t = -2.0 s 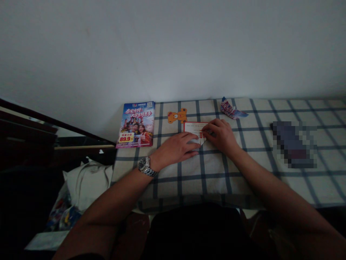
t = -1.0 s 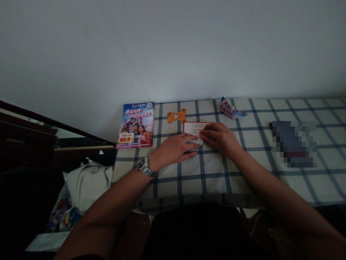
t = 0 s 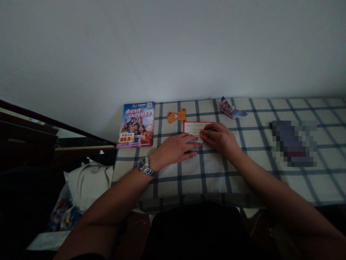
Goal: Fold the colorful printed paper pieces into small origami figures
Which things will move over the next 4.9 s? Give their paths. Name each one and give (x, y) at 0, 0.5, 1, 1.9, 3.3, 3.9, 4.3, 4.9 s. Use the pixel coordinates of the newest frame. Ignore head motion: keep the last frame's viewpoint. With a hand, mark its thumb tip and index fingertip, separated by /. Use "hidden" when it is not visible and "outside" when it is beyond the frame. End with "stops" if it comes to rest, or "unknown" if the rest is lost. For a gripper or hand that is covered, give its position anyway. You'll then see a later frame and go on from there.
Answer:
left hand: (196, 154)/(202, 146) (196, 153)/(202, 146) (197, 154)/(202, 146) (198, 156)/(201, 146) (201, 158)/(204, 143) (201, 159)/(204, 144) (201, 159)/(204, 143) (200, 156)/(204, 143)
right hand: (203, 136)/(200, 134) (203, 136)/(200, 134) (204, 137)/(199, 134) (203, 140)/(199, 133) (207, 137)/(205, 135) (208, 134)/(207, 134) (212, 126)/(213, 127) (211, 128)/(211, 128)

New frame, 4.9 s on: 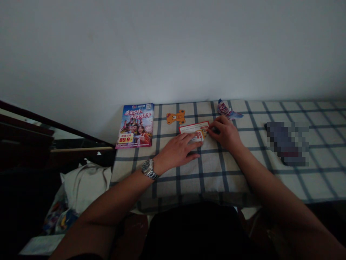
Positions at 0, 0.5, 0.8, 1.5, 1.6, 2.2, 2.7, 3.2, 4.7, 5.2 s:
left hand: (199, 156)/(202, 143) (198, 155)/(202, 143) (198, 156)/(202, 144) (196, 156)/(202, 146) (195, 154)/(201, 146) (191, 149)/(196, 146) (190, 143)/(194, 137) (190, 139)/(192, 130) (189, 135)/(191, 128) (189, 135)/(191, 128)
right hand: (209, 129)/(209, 129) (211, 126)/(211, 126) (204, 136)/(201, 135) (202, 140)/(200, 138) (202, 140)/(200, 138) (201, 141)/(198, 139) (200, 143)/(195, 141) (199, 145)/(192, 143) (199, 149)/(192, 144) (198, 147)/(191, 138)

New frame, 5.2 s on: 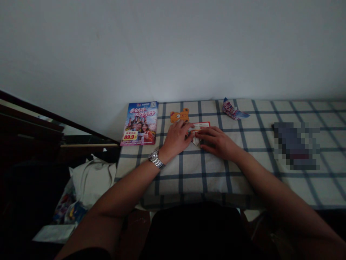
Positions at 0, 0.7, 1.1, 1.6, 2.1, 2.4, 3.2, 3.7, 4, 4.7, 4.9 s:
left hand: (193, 134)/(194, 127) (195, 137)/(192, 135) (197, 144)/(198, 135) (196, 145)/(198, 134) (195, 141)/(199, 134) stops
right hand: (201, 147)/(194, 137) (201, 145)/(194, 138) (204, 143)/(196, 135) stops

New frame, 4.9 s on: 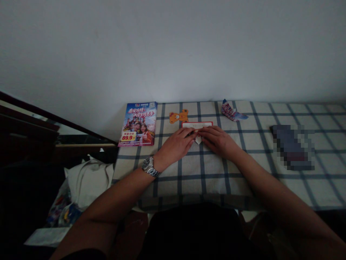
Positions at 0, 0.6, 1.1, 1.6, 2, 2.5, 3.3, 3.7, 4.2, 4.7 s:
left hand: (195, 141)/(199, 134) (195, 142)/(199, 136) (194, 142)/(199, 136) (194, 143)/(198, 136) (192, 147)/(198, 138) (186, 146)/(196, 142) (184, 145)/(194, 139) (180, 139)/(187, 132) (179, 137)/(185, 130) (180, 136)/(185, 129)

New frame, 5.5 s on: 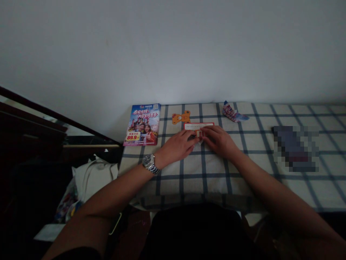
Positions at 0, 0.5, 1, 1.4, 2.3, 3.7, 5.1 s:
left hand: (194, 146)/(200, 140) (197, 147)/(203, 139) (198, 148)/(201, 137) (197, 146)/(200, 133) (196, 145)/(198, 138) stops
right hand: (204, 138)/(199, 132) (206, 137)/(202, 135) (205, 139)/(200, 138) (202, 144)/(197, 143) (207, 137)/(201, 132) (203, 145)/(199, 141) (204, 146)/(199, 140)

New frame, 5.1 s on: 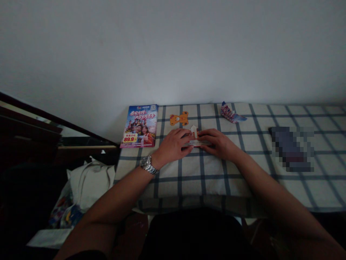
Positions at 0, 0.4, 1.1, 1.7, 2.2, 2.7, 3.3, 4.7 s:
left hand: (193, 146)/(196, 139) (192, 143)/(196, 139) (193, 141)/(194, 138) (192, 139)/(194, 136) (193, 139)/(194, 137) (193, 144)/(197, 139) stops
right hand: (202, 147)/(197, 141) (201, 147)/(197, 141) (202, 142)/(198, 139) (200, 137)/(198, 136) (200, 142)/(196, 140) (200, 144)/(195, 139) stops

